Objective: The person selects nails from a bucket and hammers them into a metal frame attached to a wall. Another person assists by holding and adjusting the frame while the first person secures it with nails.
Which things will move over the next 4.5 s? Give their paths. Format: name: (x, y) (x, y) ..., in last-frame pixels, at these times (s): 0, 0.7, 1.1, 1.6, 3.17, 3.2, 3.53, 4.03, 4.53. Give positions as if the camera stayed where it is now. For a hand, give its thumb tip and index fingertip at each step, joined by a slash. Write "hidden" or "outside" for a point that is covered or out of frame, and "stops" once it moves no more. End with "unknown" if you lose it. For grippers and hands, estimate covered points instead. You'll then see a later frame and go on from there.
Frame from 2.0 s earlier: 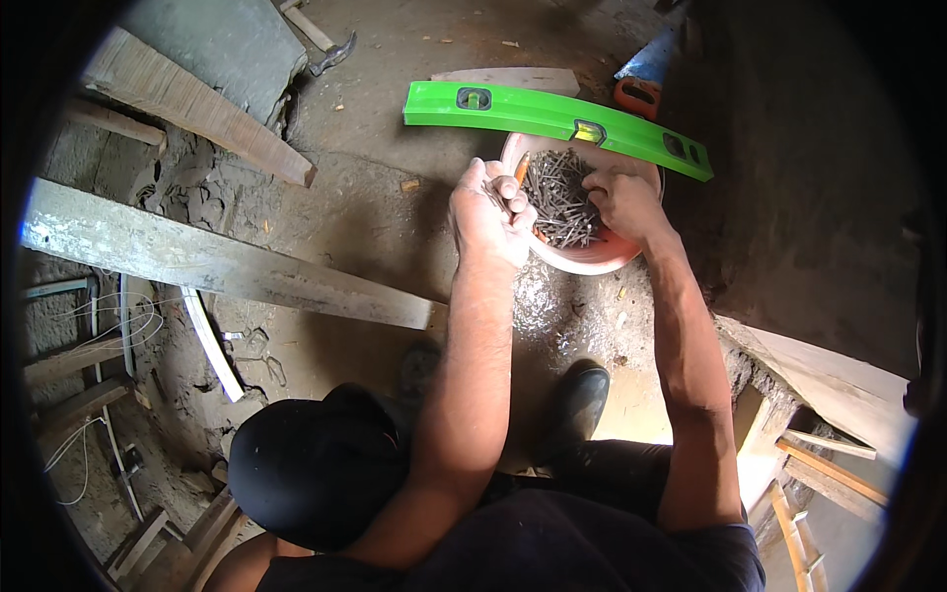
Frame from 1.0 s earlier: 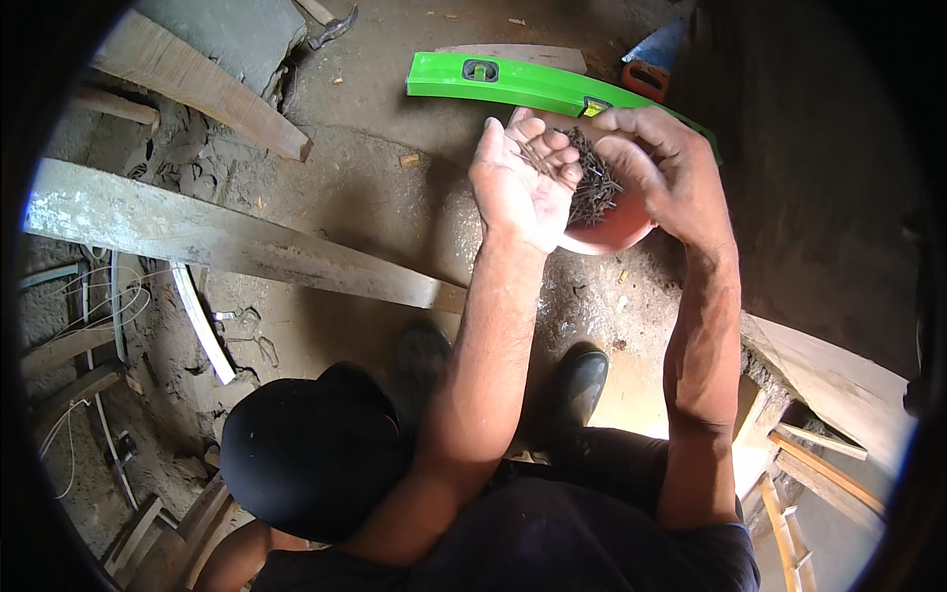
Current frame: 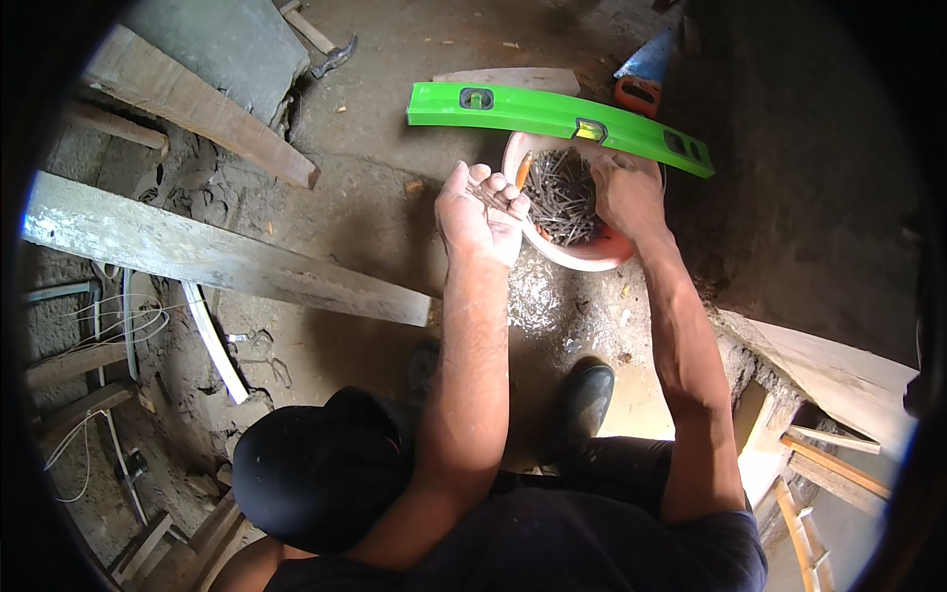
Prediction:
handful of nails: (490, 197) (476, 197) (475, 197) (479, 197) (549, 189) (549, 186) (586, 193) (669, 307) hidden
left hand: (455, 166)/(479, 175) (444, 157)/(465, 176) (442, 159)/(464, 178) (447, 161)/(469, 180) (523, 143)/(551, 151) (518, 143)/(547, 149) (535, 144)/(558, 146) (634, 267)/(668, 282) (731, 467)/(747, 499)
right hand: (598, 173)/(596, 172) (561, 192)/(556, 182) (569, 191)/(562, 184) (561, 195)/(558, 194) (621, 181)/(611, 171) (622, 188)/(613, 177) (646, 185)/(636, 172) (695, 110)/(654, 128) unknown

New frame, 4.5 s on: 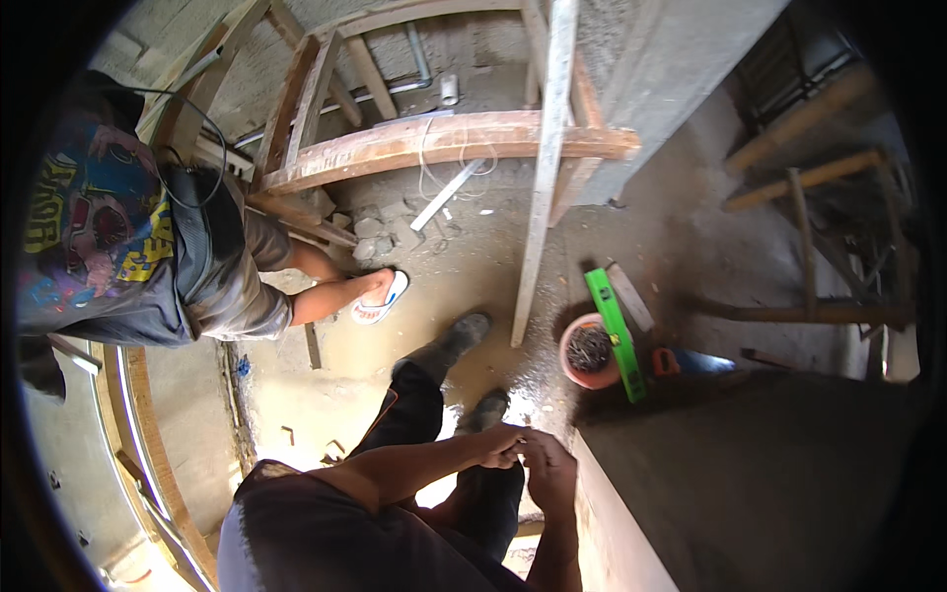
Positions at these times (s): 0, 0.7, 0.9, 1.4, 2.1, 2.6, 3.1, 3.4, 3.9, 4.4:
handful of nails: hidden hidden hidden hidden (241, 544) (222, 560) (205, 591) (205, 590) hidden hidden
left hand: (534, 427)/(527, 441) (461, 506)/(457, 480) (330, 450)/(339, 472) (249, 498)/(251, 510) (224, 524)/(227, 529) (200, 540)/(204, 543) (183, 581)/(198, 590) (186, 585)/(187, 580) (177, 553)/(178, 546) (180, 544)/(184, 540)
right hand: (531, 444)/(526, 436) (382, 544)/(379, 529) (324, 540)/(310, 529) (256, 560)/(242, 555) outside unknown

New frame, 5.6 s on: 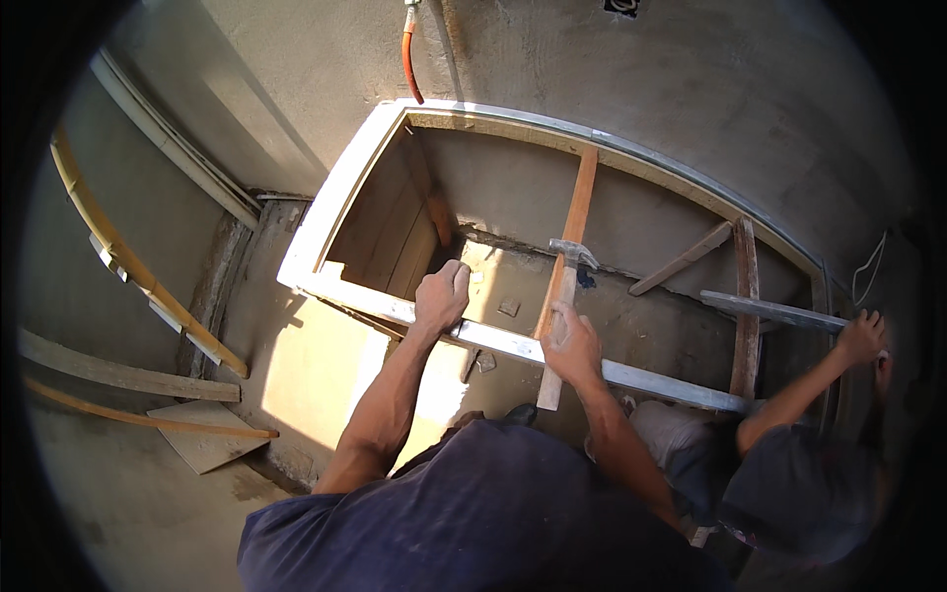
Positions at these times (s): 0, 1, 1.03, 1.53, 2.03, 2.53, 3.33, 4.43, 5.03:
claw hammer with wooden handle: (565, 296) (646, 317) (647, 317) (651, 306) (693, 275) (690, 256) (663, 294) (670, 165) (673, 167)
left hand: (464, 268)/(463, 270) (640, 326)/(654, 329) (642, 328)/(655, 332) (640, 326)/(647, 338) (628, 277)/(631, 287) (647, 260)/(651, 261) (647, 158)/(641, 156) stops
right hand: (550, 339)/(562, 301) (634, 354)/(648, 333) (635, 353)/(650, 331) (628, 335)/(635, 330) (654, 279)/(655, 288) (661, 258)/(656, 268) (651, 304)/(653, 304) (655, 203)/(671, 202) (656, 203)/(671, 206)

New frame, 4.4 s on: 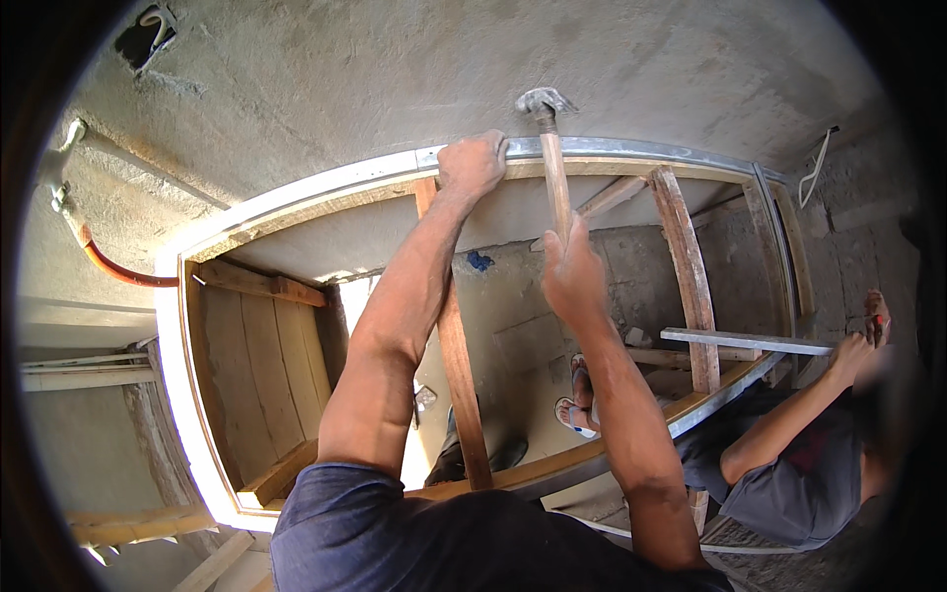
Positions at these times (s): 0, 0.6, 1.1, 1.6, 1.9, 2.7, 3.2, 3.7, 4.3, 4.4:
claw hammer with wooden handle: (555, 166) (559, 165) (554, 172) (571, 166) (557, 168) (538, 181) (539, 178) (605, 265) (585, 519) (578, 531)
left hand: (508, 145)/(497, 145) (507, 145)/(496, 147) (500, 149)/(495, 148) (488, 133)/(490, 127) (487, 132)/(489, 124) (488, 129)/(493, 121) (490, 127)/(492, 119) (484, 126)/(487, 118) (437, 262)/(441, 259) (413, 331)/(417, 335)
right hand: (548, 237)/(568, 214) (550, 234)/(569, 218) (548, 238)/(569, 223) (547, 235)/(563, 227) (553, 233)/(568, 223) (550, 234)/(567, 227) (548, 226)/(565, 228) (599, 356)/(610, 336) (572, 523)/(574, 527) (562, 535)/(567, 537)

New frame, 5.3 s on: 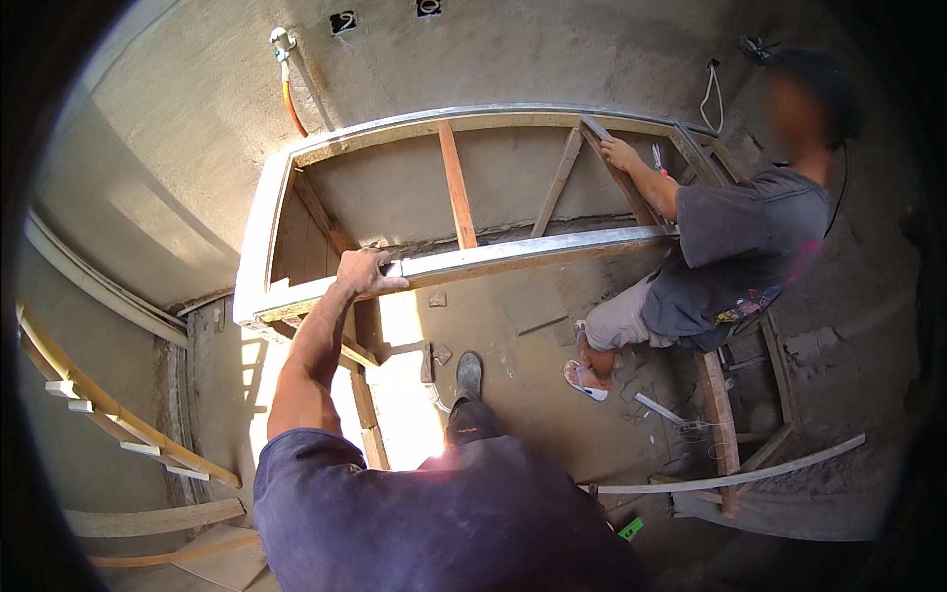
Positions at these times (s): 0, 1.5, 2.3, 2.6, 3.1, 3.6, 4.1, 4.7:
claw hammer with wooden handle: hidden hidden (584, 486) (597, 458) (573, 437) (576, 429) (582, 437) (633, 441)
left hand: (407, 287)/(382, 268) (406, 283)/(380, 269) (408, 282)/(381, 266) (411, 268)/(381, 260) (572, 386)/(588, 404) (573, 396)/(589, 404) (577, 400)/(571, 428) (610, 410)/(619, 409)
right hand: (568, 486)/(573, 495) (572, 498)/(580, 507) (574, 495)/(582, 502) (583, 462)/(589, 467) (560, 426)/(565, 416) (565, 420)/(570, 410) (568, 427)/(567, 427) (638, 412)/(631, 409)

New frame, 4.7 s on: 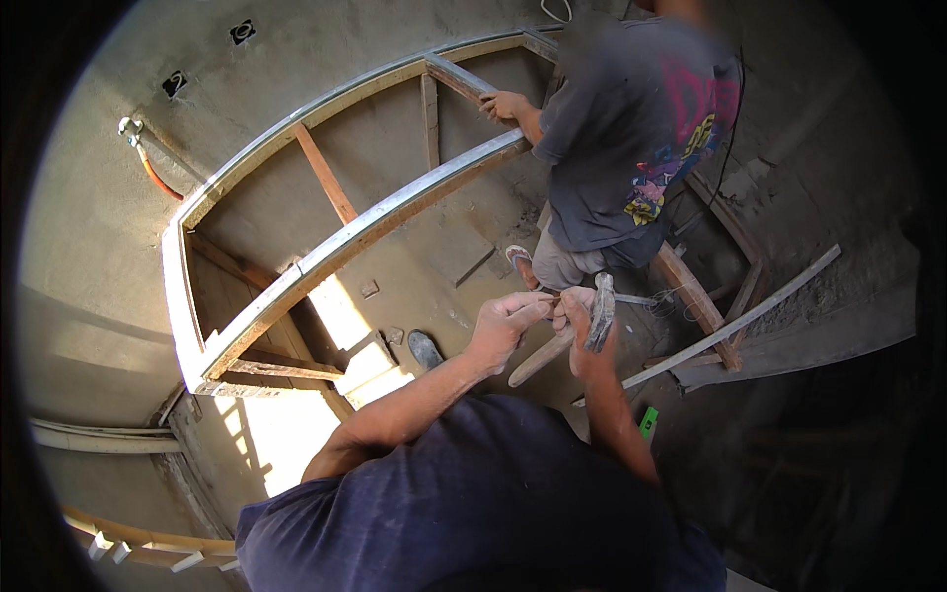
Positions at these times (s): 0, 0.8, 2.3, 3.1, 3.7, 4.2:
claw hammer with wooden handle: (580, 329) (560, 303) (567, 141) (567, 137) (565, 135) (580, 120)
left hand: (542, 308)/(551, 304) (489, 216)/(489, 221) (540, 132)/(538, 134) (540, 137)/(539, 141) (539, 138)/(538, 142) (515, 120)/(512, 117)
right hand: (570, 298)/(563, 299) (536, 318)/(541, 325) (560, 158)/(575, 152) (560, 155)/(572, 152) (560, 151)/(572, 149) (565, 139)/(580, 134)

